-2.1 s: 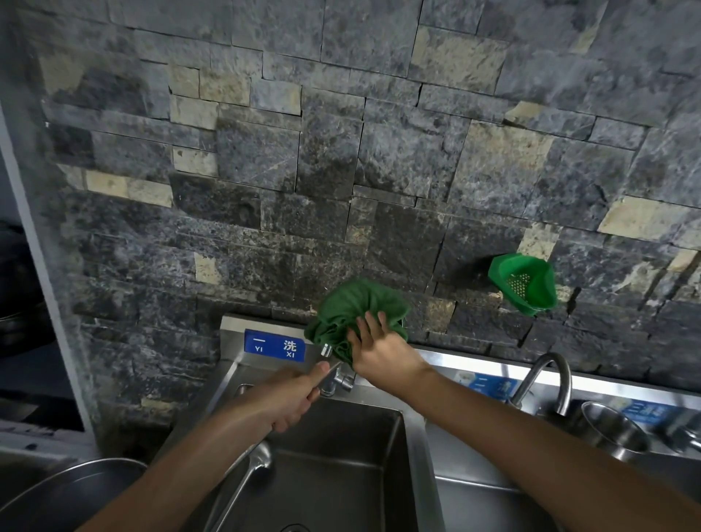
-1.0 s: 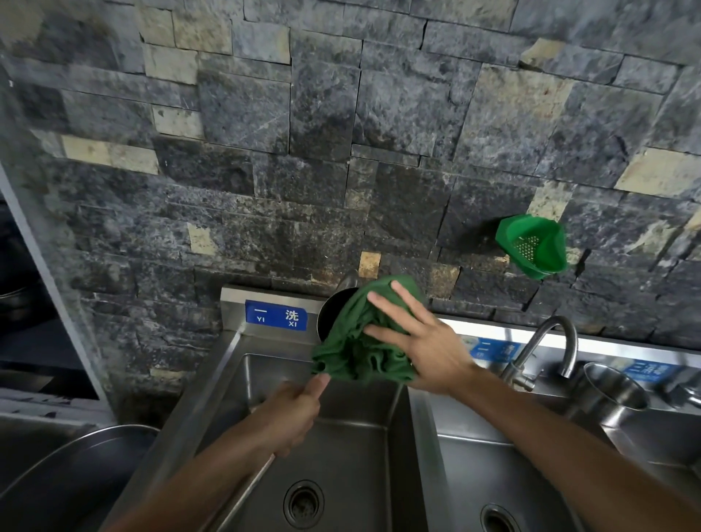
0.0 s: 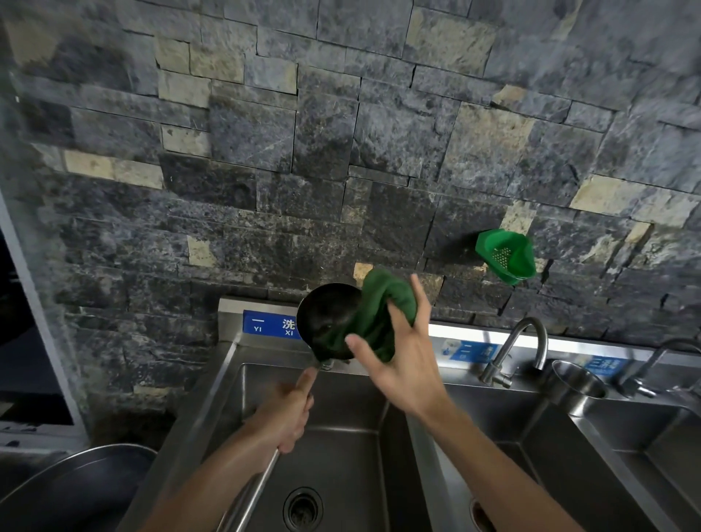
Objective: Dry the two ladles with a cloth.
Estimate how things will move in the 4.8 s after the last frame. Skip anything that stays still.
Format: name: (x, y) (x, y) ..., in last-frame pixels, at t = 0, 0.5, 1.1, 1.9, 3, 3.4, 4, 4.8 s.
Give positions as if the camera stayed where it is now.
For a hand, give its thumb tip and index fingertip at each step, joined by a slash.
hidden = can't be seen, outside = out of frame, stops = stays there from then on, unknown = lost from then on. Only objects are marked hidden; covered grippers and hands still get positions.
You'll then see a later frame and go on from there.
green cloth: (375, 316) (368, 345) (420, 407) (423, 508) (530, 521) outside outside (465, 460)
deep steel ladle with wooden handle: (298, 400) (321, 432) (343, 447) (397, 434) (498, 482) (469, 504) (457, 520) (468, 509)
left hand: (314, 364)/(303, 405) (320, 430)/(314, 461) (357, 422)/(338, 477) (398, 384)/(405, 421) (502, 484)/(504, 487) (468, 490)/(469, 495) (450, 497)/(456, 498) (450, 433)/(450, 436)
right hand: (350, 337)/(372, 305) (339, 342)/(356, 340) (422, 346)/(383, 356) (419, 467)/(411, 465) (502, 501)/(520, 524) (485, 519)/outside (470, 522)/outside (460, 441)/(456, 451)

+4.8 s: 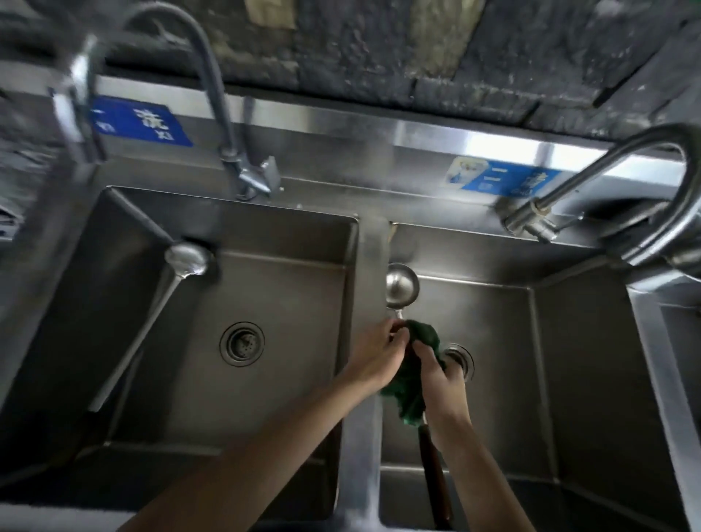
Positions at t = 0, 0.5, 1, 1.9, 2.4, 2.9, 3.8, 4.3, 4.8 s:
green cloth: (413, 371) (206, 369) (126, 415) (71, 387) (26, 386) outside hidden hidden hidden
shallow steel ladle with wooden handle: (137, 342) (137, 342) (135, 344) (111, 339) (105, 321) outside hidden hidden hidden
left hand: (404, 327)/(407, 324) (188, 341)/(209, 321) (104, 406)/(112, 401) (41, 386)/(60, 404) outside/(14, 453) outside outside outside unknown
right hand: (415, 345)/(401, 358) (201, 341)/(197, 341) (113, 404)/(104, 412) (73, 361)/(48, 387) outside/(51, 328) outside unknown

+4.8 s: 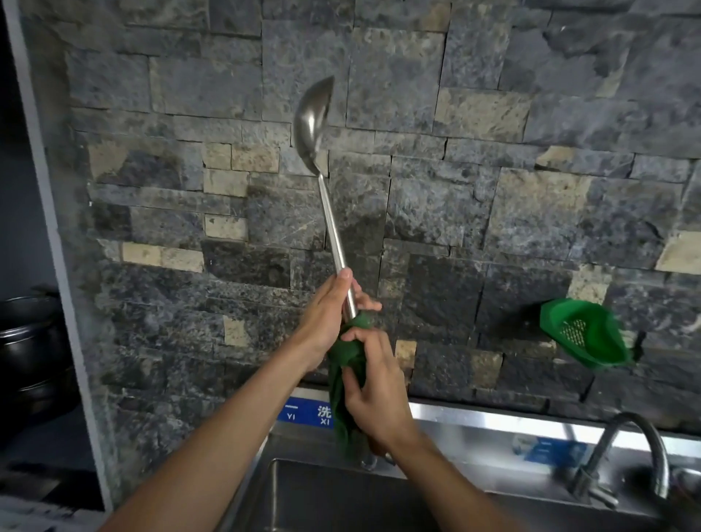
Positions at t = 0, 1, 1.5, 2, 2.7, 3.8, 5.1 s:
green cloth: (347, 378) (379, 402) (325, 239) (357, 232) (374, 234) (383, 225) (461, 281)
shallow steel ladle with wooden handle: (341, 267) (298, 333) (319, 335) (341, 338) (338, 290) (351, 324) (339, 349)
left hand: (350, 270)/(365, 295) (300, 341)/(320, 363) unknown
right hand: (350, 370)/(344, 338) (398, 382)/(403, 346) (335, 259)/(299, 222) (350, 305)/(332, 228) (379, 252)/(376, 217) (350, 255)/(361, 204) (490, 260)/(511, 238)

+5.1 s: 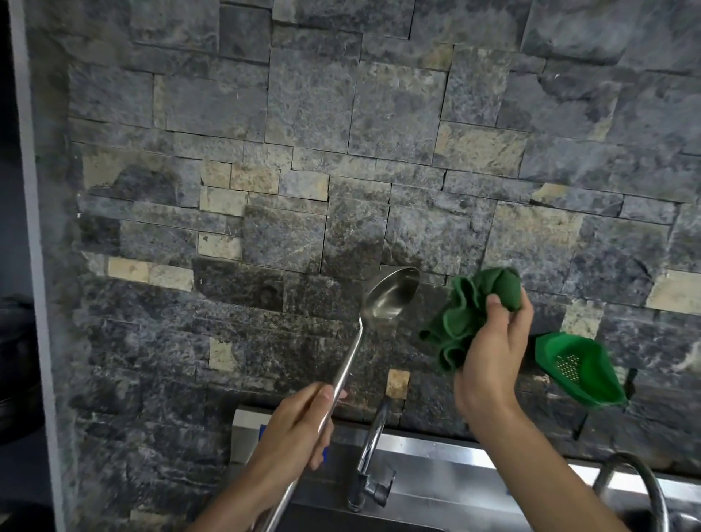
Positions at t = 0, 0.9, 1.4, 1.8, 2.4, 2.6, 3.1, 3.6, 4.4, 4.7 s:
green cloth: (466, 316) (359, 309) (376, 302) (380, 277) (346, 309) (342, 307) (345, 323) (359, 309) (374, 332) (350, 375)
shallow steel ladle with wooden handle: (337, 384) (340, 393) (324, 388) (321, 373) (313, 381) (316, 385) (297, 387) (311, 388) (383, 318) (354, 361)
left hand: (332, 387)/(351, 400) (339, 418)/(332, 381) (335, 394)/(336, 356) (320, 401)/(312, 359) (315, 399)/(310, 363) (320, 407)/(315, 371) (302, 393)/(304, 395) (343, 398)/(342, 390) (326, 387)/(334, 414) (387, 275)/(401, 308)
right hand: (496, 297)/(517, 275) (335, 300)/(352, 267) (330, 324)/(344, 290) (370, 246)/(382, 247) (330, 308)/(340, 271) (327, 320)/(331, 284) (324, 358)/(319, 322) (358, 318)/(324, 313) (370, 337)/(337, 342) (340, 379)/(315, 398)

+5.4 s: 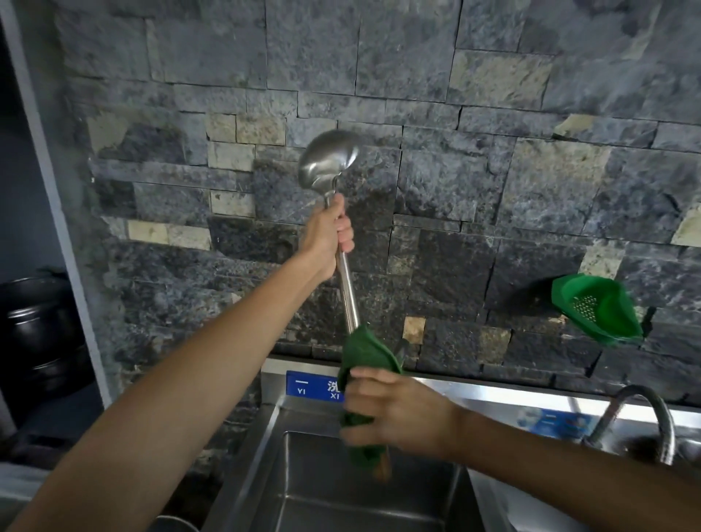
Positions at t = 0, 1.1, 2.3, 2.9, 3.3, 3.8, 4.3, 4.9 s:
green cloth: (367, 384) outside outside outside outside outside outside (502, 515)
shallow steel ladle with wooden handle: (347, 291) (457, 449) outside outside outside stops
left hand: (337, 202)/(347, 210) (464, 377)/(461, 394) outside outside outside outside (596, 493)/(615, 496) (524, 452)/(516, 423)
right hand: (363, 429)/(349, 439) outside outside outside outside outside outside (574, 525)/outside

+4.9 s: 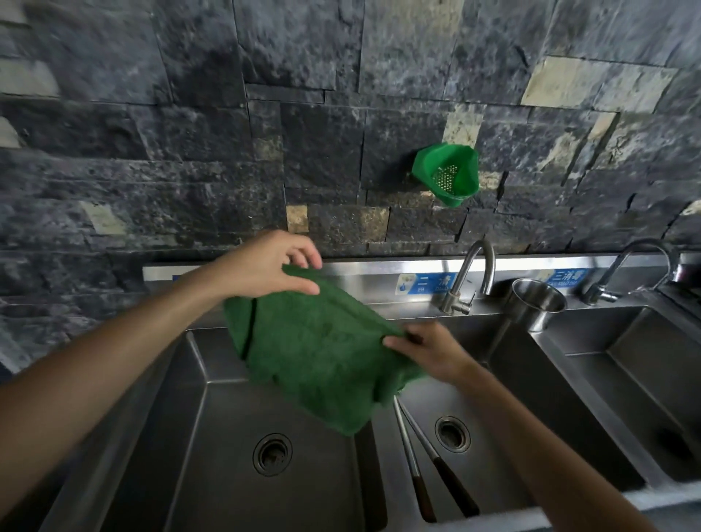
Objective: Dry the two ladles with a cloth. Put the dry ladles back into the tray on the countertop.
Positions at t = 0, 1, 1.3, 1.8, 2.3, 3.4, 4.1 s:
green cloth: (318, 346) (354, 322) (366, 343) (342, 375) (349, 380) (383, 403) (387, 389)
left hand: (323, 292)/(323, 272) (254, 323)/(250, 316) (302, 314)/(304, 314) (359, 326)/(363, 328) (342, 352)/(362, 352) (374, 475)/(377, 460) (430, 411)/(425, 414)
right hand: (384, 343)/(396, 352) (462, 263)/(463, 263) (428, 277)/(436, 284) (353, 333)/(335, 323) (379, 401)/(372, 383) (417, 467)/(410, 472) (437, 445)/(441, 458)

